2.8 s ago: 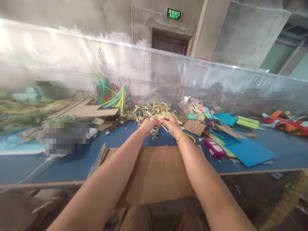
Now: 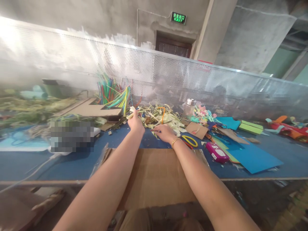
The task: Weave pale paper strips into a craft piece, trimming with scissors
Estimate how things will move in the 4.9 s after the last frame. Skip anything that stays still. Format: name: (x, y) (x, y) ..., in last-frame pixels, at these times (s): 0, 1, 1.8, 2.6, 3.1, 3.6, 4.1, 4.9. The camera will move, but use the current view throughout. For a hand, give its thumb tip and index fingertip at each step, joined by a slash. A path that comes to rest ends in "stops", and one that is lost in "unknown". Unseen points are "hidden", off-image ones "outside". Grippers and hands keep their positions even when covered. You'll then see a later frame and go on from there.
small woven pale strip piece: (133, 114) (132, 114) (140, 114) hidden hidden hidden hidden hidden
left hand: (136, 109)/(139, 112) (133, 110)/(136, 114) (146, 114)/(145, 116) (158, 126)/(151, 122) (157, 128)/(156, 129) (157, 128)/(157, 129) (155, 125)/(156, 127) (160, 116)/(158, 116)
right hand: (155, 133)/(151, 132) (168, 118)/(167, 119) (160, 125)/(160, 129) (170, 120)/(169, 119) (151, 116)/(148, 118) (142, 117)/(141, 118) (154, 100)/(154, 97) (173, 115)/(173, 114)

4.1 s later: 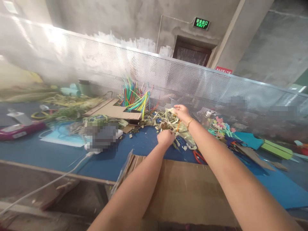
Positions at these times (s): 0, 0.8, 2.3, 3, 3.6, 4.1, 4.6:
left hand: (173, 134)/(173, 136) (180, 127)/(177, 126) (161, 121)/(161, 124) (173, 135)/(176, 134) (172, 133)/(174, 131) (172, 133)/(174, 131) (170, 126)/(170, 124)
right hand: (174, 109)/(174, 106) (191, 127)/(191, 125) (174, 140)/(173, 141) (172, 117)/(169, 118) (176, 125)/(175, 123) (180, 108)/(180, 110) unknown

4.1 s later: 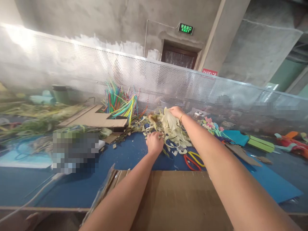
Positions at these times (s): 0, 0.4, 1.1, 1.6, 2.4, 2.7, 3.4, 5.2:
red and yellow scissors: (191, 158) (191, 158) (191, 158) (191, 158) (191, 158) (191, 158) (191, 158) (204, 152)
wide pale husk-like strip: (169, 121) (167, 125) (163, 135) (164, 134) (161, 135) (162, 134) (159, 132) (150, 130)
left hand: (161, 138)/(163, 136) (158, 131)/(159, 129) (165, 130)/(163, 134) (164, 129)/(163, 135) (160, 129)/(158, 133) (162, 129)/(159, 133) (149, 125)/(147, 129) (157, 127)/(158, 131)

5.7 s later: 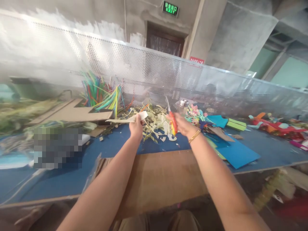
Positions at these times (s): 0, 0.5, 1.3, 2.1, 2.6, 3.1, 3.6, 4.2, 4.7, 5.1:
red and yellow scissors: (172, 121) (165, 125) (154, 131) (167, 125) (169, 124) (159, 130) (160, 130) (169, 125) (163, 127) (159, 129)
wide pale husk-like strip: (133, 119) (131, 118) (135, 118) (150, 121) (146, 116) (139, 113) (143, 115) (147, 118) (140, 116) (141, 116)
left hand: (140, 113)/(142, 118) (137, 113)/(139, 118) (144, 114)/(143, 116) (158, 120)/(155, 123) (148, 116)/(144, 118) (140, 112)/(138, 116) (145, 114)/(142, 116) (151, 117)/(148, 120) (143, 114)/(140, 117) (145, 115)/(142, 117)

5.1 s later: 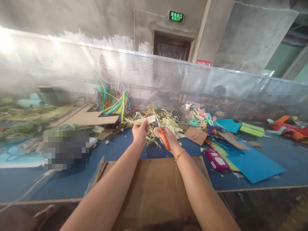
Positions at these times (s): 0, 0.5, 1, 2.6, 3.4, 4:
red and yellow scissors: (162, 134) (162, 135) (162, 136) (172, 143) stops
wide pale husk-like strip: (144, 121) (145, 121) (145, 120) (142, 125) (149, 36) (152, 90)
brown cardboard work sheet: (154, 191) (154, 191) (154, 191) (154, 191) (148, 146) (159, 175)
left hand: (148, 119)/(145, 122) (149, 120)/(146, 122) (148, 119)/(145, 122) (146, 124)/(144, 125) (156, 39)/(150, 42) (160, 89)/(154, 93)
right hand: (154, 131)/(157, 132) (154, 129)/(157, 133) (154, 129)/(156, 132) (169, 141)/(173, 139) (179, 132)/(180, 129) (176, 151)/(181, 156)

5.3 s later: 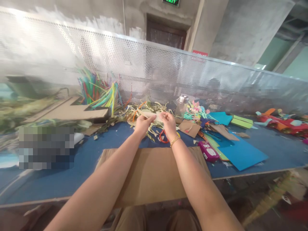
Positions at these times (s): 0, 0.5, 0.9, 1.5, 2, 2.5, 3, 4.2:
wide pale husk-like strip: (152, 117) (150, 117) (155, 127) (154, 125) (152, 124) (153, 120) (152, 118) (155, 116)
left hand: (157, 116)/(154, 117) (147, 111)/(144, 116) (157, 119)/(153, 120) (150, 118)/(150, 115) (148, 115)/(147, 118) (150, 113)/(149, 117) (155, 118)/(149, 122) (156, 120)/(154, 119)
right hand: (160, 114)/(161, 115) (157, 120)/(158, 121) (155, 122)/(155, 124) (155, 122)/(156, 125) (154, 123)/(154, 125) (156, 121)/(156, 123) (159, 122)/(156, 117) (153, 124)/(155, 121)

